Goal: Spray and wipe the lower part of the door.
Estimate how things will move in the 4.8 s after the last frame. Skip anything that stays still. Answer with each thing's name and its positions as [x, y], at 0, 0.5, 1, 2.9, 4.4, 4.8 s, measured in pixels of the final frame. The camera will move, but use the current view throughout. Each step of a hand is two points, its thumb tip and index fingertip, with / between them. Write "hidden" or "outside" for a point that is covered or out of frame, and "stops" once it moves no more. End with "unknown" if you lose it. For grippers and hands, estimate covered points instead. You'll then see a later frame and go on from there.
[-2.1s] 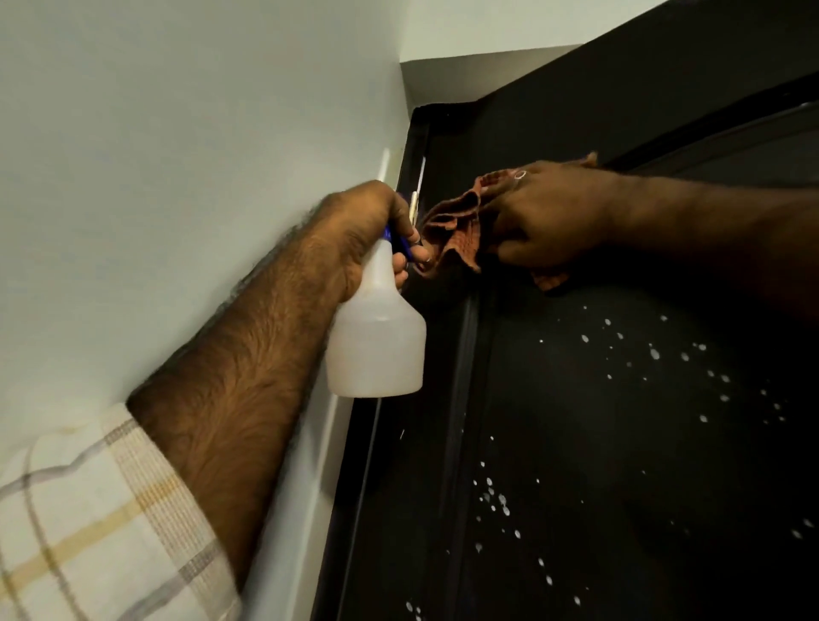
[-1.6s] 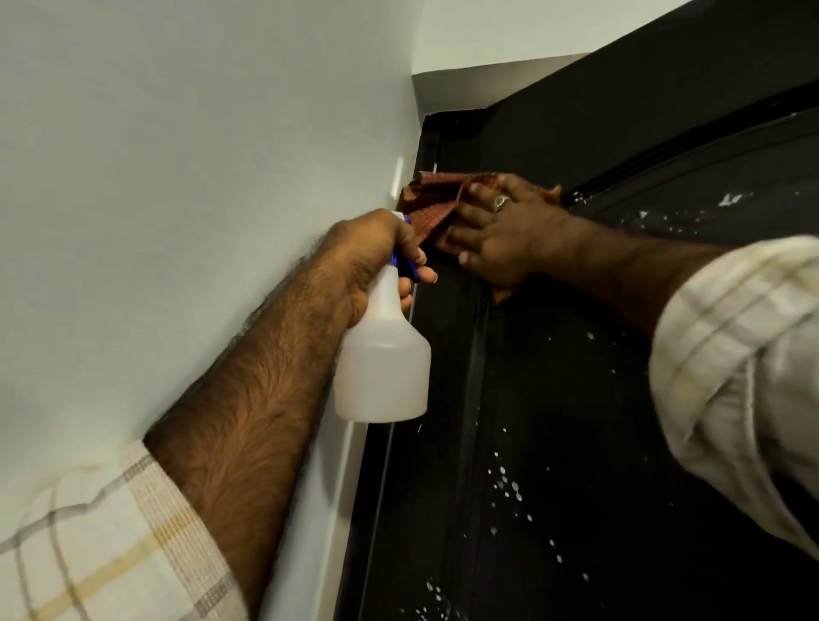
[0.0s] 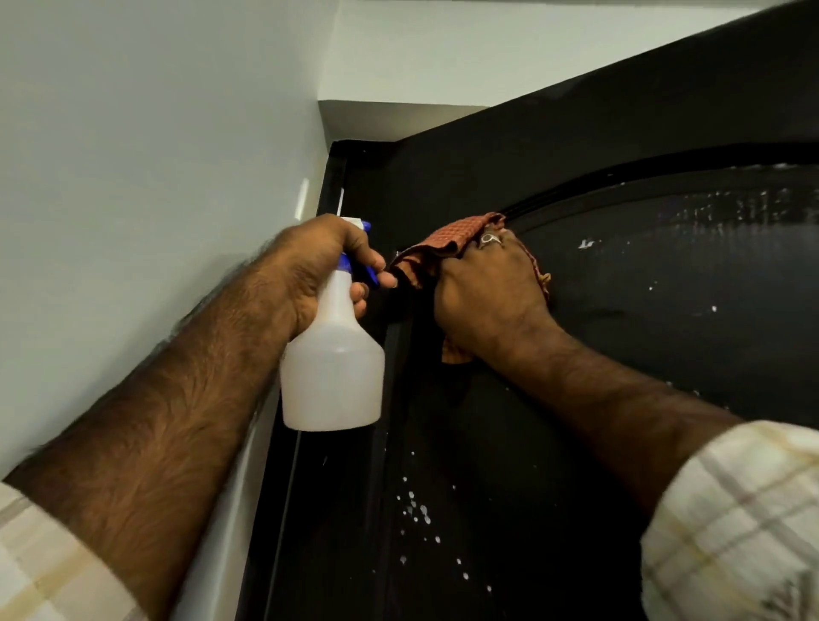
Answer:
white spray bottle with blue nozzle: [334, 348] [363, 361] [440, 325] outside outside [805, 475]
orange checked cloth: [463, 259] [656, 215] [622, 213] outside outside outside
left hand: [370, 264]/[381, 268] [410, 268]/[421, 270] [488, 237]/[500, 238] outside outside outside
right hand: [428, 272]/[455, 288] [640, 224]/[664, 234] [604, 236]/[609, 240] outside outside outside

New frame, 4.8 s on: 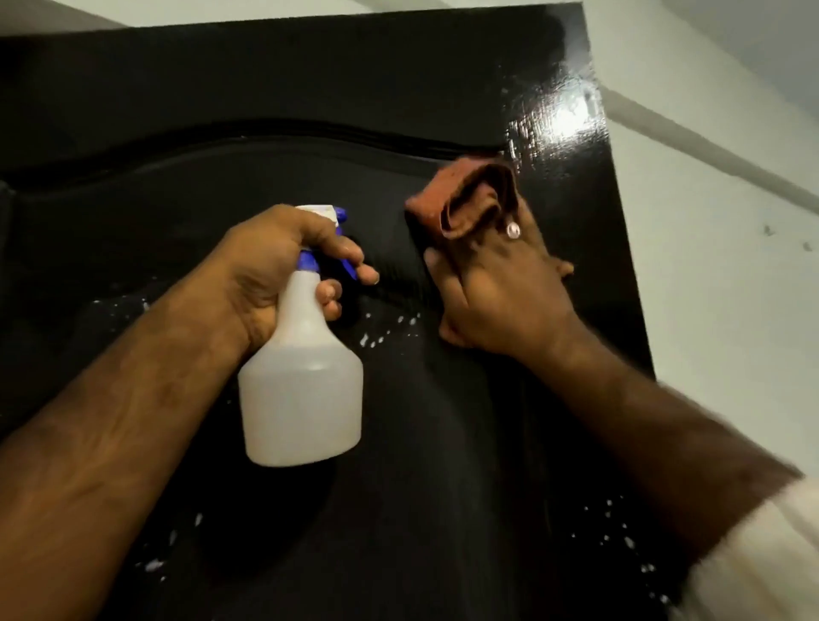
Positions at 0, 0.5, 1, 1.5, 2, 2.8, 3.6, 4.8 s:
white spray bottle with blue nozzle: [302, 359] [220, 397] [61, 538] outside outside outside outside outside
orange checked cloth: [470, 224] [390, 179] [332, 373] [197, 297] [202, 208] [242, 138] [245, 160] outside
left hand: [349, 257]/[364, 259] [270, 292]/[286, 295] [151, 392]/[176, 394] [67, 385]/[76, 395] outside [23, 282]/[45, 290] [7, 251]/[31, 257] outside
right hand: [437, 255]/[435, 207] [351, 209]/[351, 163] [322, 413]/[321, 367] [177, 344]/[173, 286] [160, 249]/[183, 198] [192, 189]/[226, 147] [197, 184]/[231, 141] outside

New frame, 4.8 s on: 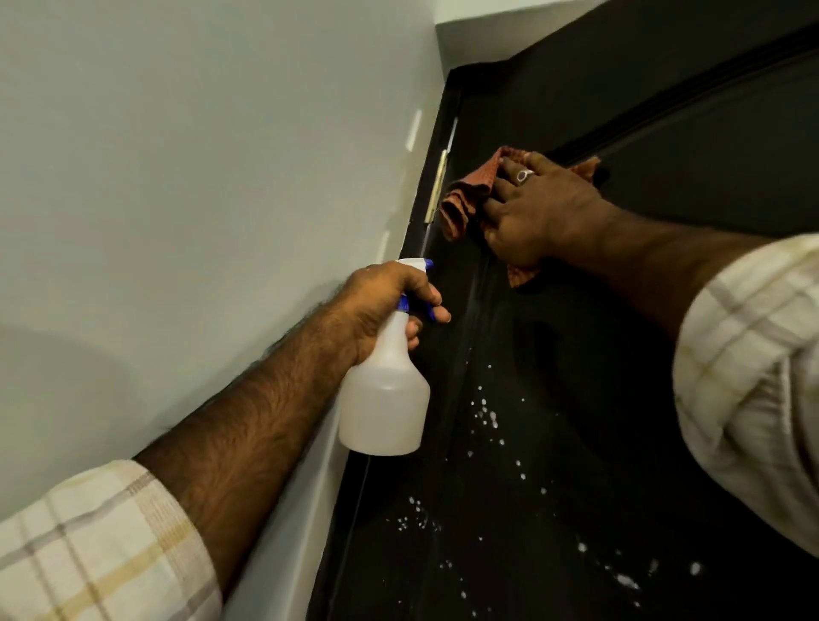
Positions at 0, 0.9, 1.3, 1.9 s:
white spray bottle with blue nozzle: [386, 376] [307, 487] [304, 539] [341, 600]
orange checked cloth: [493, 202] [454, 239] [438, 460] [480, 496]
left hand: [429, 301]/[434, 304] [354, 397]/[359, 397] [355, 438]/[363, 437] [395, 491]/[407, 491]
right hand: [477, 230]/[470, 188] [451, 281]/[458, 229] [436, 507]/[441, 446] [469, 539]/[468, 468]

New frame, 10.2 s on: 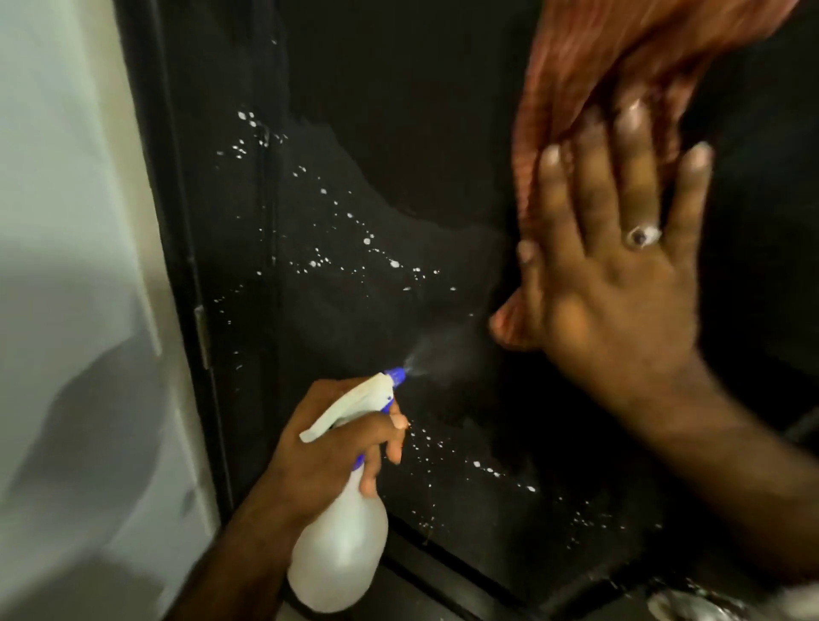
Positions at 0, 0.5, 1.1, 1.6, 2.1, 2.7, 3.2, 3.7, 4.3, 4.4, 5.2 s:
white spray bottle with blue nozzle: [346, 512] [268, 472] [208, 480] [230, 402] [204, 381] [113, 383] [139, 371] [98, 366] [106, 364] [97, 367] [143, 349]
orange checked cloth: [595, 102] [394, 315] [340, 355] [310, 238] [290, 88] [255, 159] [252, 202] [217, 243] [220, 25] [237, 179] [258, 259]
left hand: [397, 416]/[394, 433] [305, 374]/[314, 372] [248, 379]/[263, 382] [256, 317]/[245, 309] [236, 290]/[231, 284] [162, 279]/[178, 290] [172, 269]/[187, 284] [137, 262]/[153, 269] [138, 254]/[153, 266] [129, 256]/[152, 271] [174, 246]/[194, 256]
right hand: [559, 230]/[597, 139] [421, 359]/[406, 304] [372, 408]/[347, 348] [336, 290]/[313, 216] [296, 194]/[281, 66] [273, 210]/[264, 127] [280, 268]/[252, 178] [271, 333]/[200, 246] [236, 157]/[232, 51] [255, 264]/[247, 173] [286, 323]/[283, 265]

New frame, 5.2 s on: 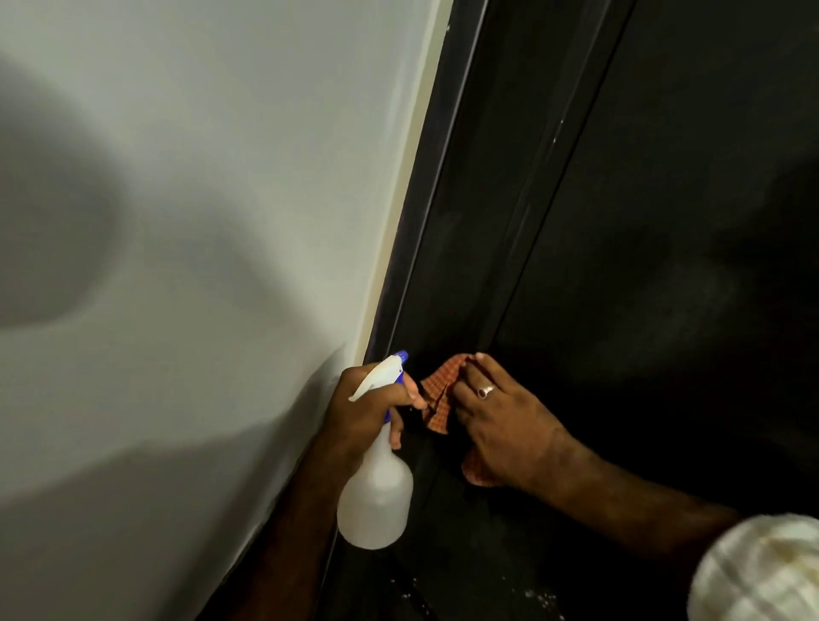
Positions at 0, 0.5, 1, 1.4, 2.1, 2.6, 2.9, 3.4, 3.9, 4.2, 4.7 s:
white spray bottle with blue nozzle: [377, 469] [370, 458] [354, 503] [374, 493] [431, 324] [428, 322] [420, 333] [364, 456] [338, 511] [348, 501] [416, 509]
orange checked cloth: [450, 397] [478, 253] [410, 421] [433, 422] [549, 112] [540, 193] [525, 167] [441, 226] [436, 383] [383, 360] [498, 429]
left hand: [419, 393]/[418, 395] [397, 381]/[404, 387] [386, 422]/[377, 419] [410, 418]/[391, 406] [468, 253]/[477, 255] [472, 245]/[479, 248] [464, 250]/[468, 256] [402, 393]/[396, 392] [376, 442]/[373, 442] [383, 437]/[379, 432] [462, 457]/[458, 451]
right hand: [468, 461]/[467, 404] [475, 288]/[482, 228] [432, 473]/[408, 416] [450, 474]/[442, 421] [553, 140]/[577, 94] [561, 201]/[562, 165] [512, 230]/[527, 157] [442, 283]/[442, 227] [450, 436]/[433, 361] [398, 422]/[382, 358] [504, 489]/[505, 421]

